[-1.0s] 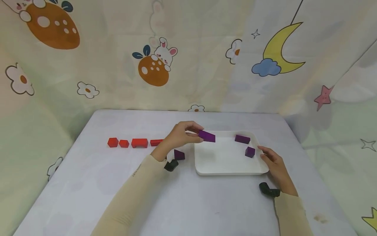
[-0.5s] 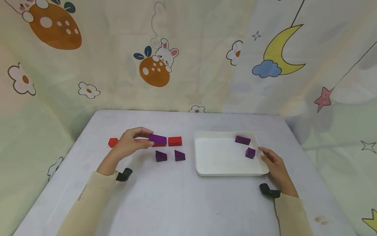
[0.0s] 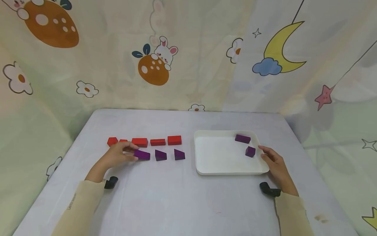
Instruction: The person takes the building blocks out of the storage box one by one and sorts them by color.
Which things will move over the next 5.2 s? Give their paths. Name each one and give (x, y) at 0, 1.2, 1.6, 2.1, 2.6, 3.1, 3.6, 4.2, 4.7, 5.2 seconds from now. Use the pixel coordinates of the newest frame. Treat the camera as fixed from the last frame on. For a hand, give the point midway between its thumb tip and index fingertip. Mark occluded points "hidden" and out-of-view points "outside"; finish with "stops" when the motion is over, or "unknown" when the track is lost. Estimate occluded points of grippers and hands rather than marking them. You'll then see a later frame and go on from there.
purple rectangular bar block: (243, 139) (243, 139) (243, 139) (243, 139) (244, 138) (244, 137) (243, 133) (176, 136) (128, 147) (122, 157)
left hand: (139, 155) (196, 135) (224, 127) (237, 133) (241, 138) (242, 137) (237, 132) (171, 134) (122, 147) (116, 158)

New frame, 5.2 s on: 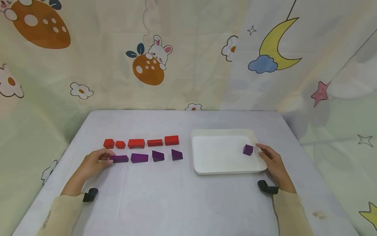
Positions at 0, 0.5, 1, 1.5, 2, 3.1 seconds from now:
small purple cube block: (248, 150) (248, 150) (248, 150) (248, 150) (248, 150) (239, 149)
left hand: (113, 160) (118, 155) (177, 153) (231, 148) (252, 147) (245, 151)

